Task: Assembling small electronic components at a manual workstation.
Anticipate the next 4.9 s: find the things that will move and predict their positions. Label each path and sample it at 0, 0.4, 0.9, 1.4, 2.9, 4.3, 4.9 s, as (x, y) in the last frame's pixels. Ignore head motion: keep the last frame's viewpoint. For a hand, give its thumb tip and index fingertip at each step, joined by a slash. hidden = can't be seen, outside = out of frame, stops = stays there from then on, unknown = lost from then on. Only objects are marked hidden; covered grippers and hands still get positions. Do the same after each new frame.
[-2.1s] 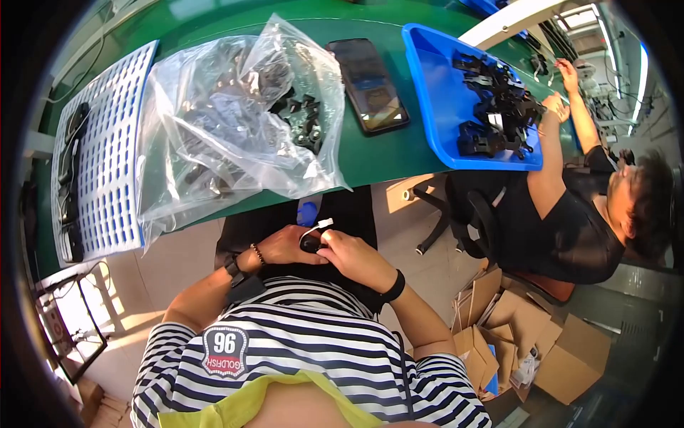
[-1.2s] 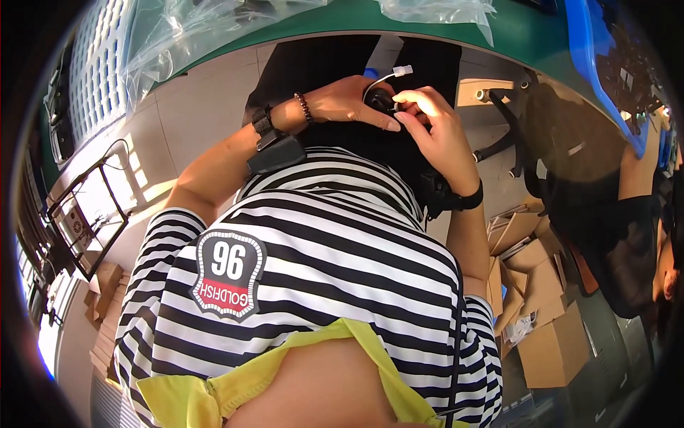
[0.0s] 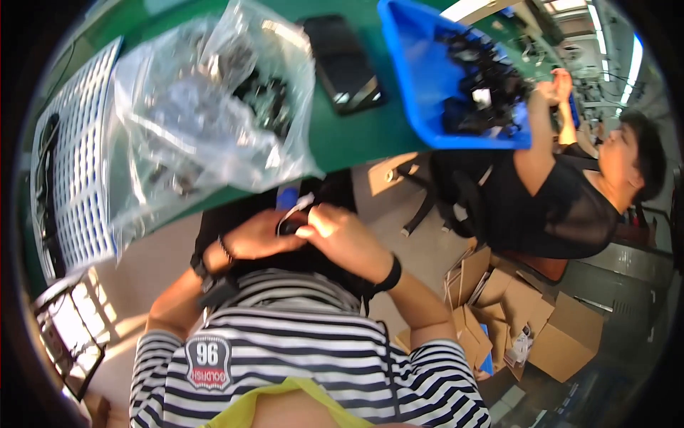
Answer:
left hand: (300, 246)/(309, 224) (295, 243)/(302, 221) (300, 231)/(306, 209) (304, 241)/(310, 215) (301, 250)/(305, 225) (293, 243)/(292, 218) (291, 244)/(293, 217)
right hand: (304, 233)/(309, 221) (293, 235)/(302, 225) (312, 222)/(304, 215) (317, 228)/(310, 216) (298, 222)/(306, 215) (299, 239)/(303, 225) (294, 236)/(297, 225)

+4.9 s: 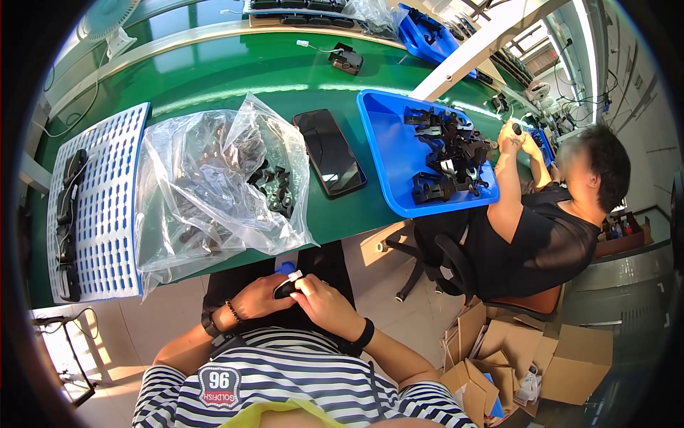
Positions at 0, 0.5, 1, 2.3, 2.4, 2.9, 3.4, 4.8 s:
left hand: (292, 304)/(293, 280) (295, 304)/(295, 279) (299, 304)/(301, 283) (302, 305)/(309, 283) (301, 306)/(307, 285) (303, 308)/(309, 286) stops

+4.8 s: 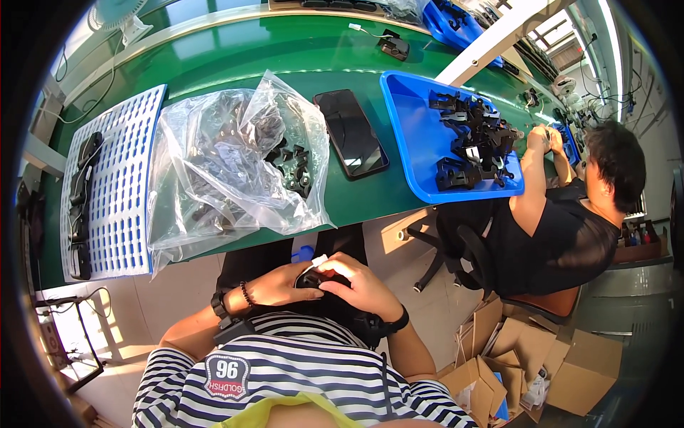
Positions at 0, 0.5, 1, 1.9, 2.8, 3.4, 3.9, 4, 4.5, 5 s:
black webcam-like device with white connector cable: (313, 279) (315, 273) (318, 276) (338, 256) (325, 263) (310, 269) (323, 272) (324, 272) (322, 273) (327, 279)
small black plastic clip: hidden hidden hidden hidden hidden hidden (303, 144) (309, 143) (351, 140) (344, 279)
left hand: (320, 298)/(324, 274) (325, 293)/(326, 270) (327, 293)/(322, 269) (316, 271)/(329, 246) (318, 264)/(333, 247) (308, 271)/(320, 258) (321, 278)/(330, 267) (322, 278)/(330, 267) (319, 276)/(329, 267) (327, 283)/(333, 275)
right hand: (322, 285)/(322, 271) (320, 275)/(323, 263) (320, 277)/(325, 265) (333, 270)/(338, 257) (337, 279)/(345, 256) (347, 267)/(347, 254) (309, 136)/(309, 131) (306, 138)/(305, 133) (346, 147)/(346, 132) (348, 280)/(344, 274)

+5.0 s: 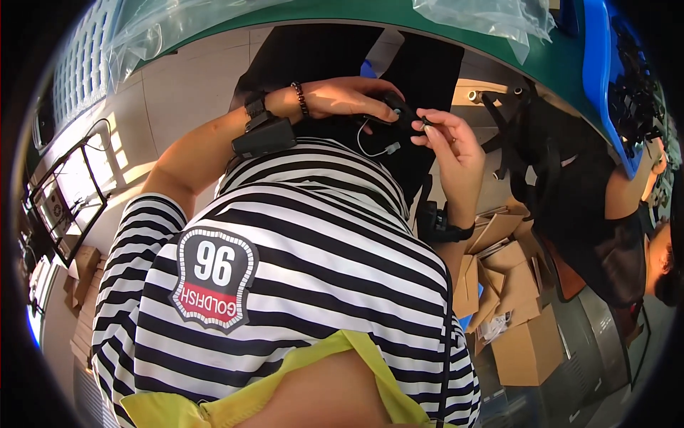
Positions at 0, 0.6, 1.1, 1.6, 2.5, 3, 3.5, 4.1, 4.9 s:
black webcam-like device with white connector cable: (394, 110) (384, 105) (380, 107) (386, 106) (385, 107) (390, 104) (389, 87) (383, 70) (384, 74)
small black plastic clip: (423, 122) (398, 112) (389, 112) hidden hidden hidden hidden hidden hidden
left hand: (394, 116)/(402, 107) (391, 113)/(396, 103) (382, 112)/(393, 105) (389, 120)/(393, 105) (388, 125)/(392, 105) (386, 116)/(391, 98) (387, 100)/(383, 80) (376, 83)/(378, 79) (379, 78)/(379, 83)
right hand: (429, 126)/(426, 115) (396, 117)/(402, 106) (389, 120)/(396, 109) (401, 125)/(403, 110) (397, 122)/(411, 120) (397, 112)/(413, 112) (393, 102)/(408, 96) (386, 85)/(398, 77) (390, 84)/(401, 77)

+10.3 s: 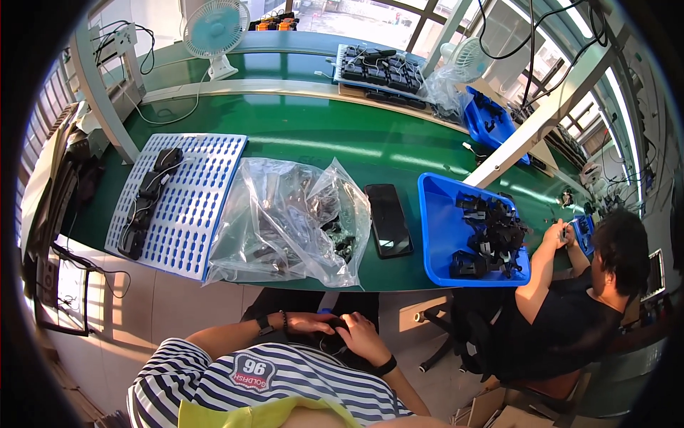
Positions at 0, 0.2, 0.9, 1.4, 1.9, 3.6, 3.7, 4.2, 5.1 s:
black webcam-like device with white connector cable: (337, 323) (334, 323) (334, 324) (335, 324) (336, 324) (333, 323) (326, 329) (251, 264) (323, 123)
left hand: (332, 332)/(340, 324) (332, 331)/(340, 324) (332, 332)/(338, 324) (333, 332)/(339, 323) (332, 330)/(339, 323) (327, 328)/(335, 320) (318, 327)/(328, 322) (224, 270)/(263, 242) (296, 123)/(314, 108)
right hand: (339, 327)/(343, 320) (339, 327)/(343, 320) (339, 329)/(343, 320) (339, 329)/(342, 321) (339, 328)/(343, 321) (338, 319)/(344, 313) (343, 306)/(347, 300) (338, 277)/(342, 267) (346, 271)/(348, 264)

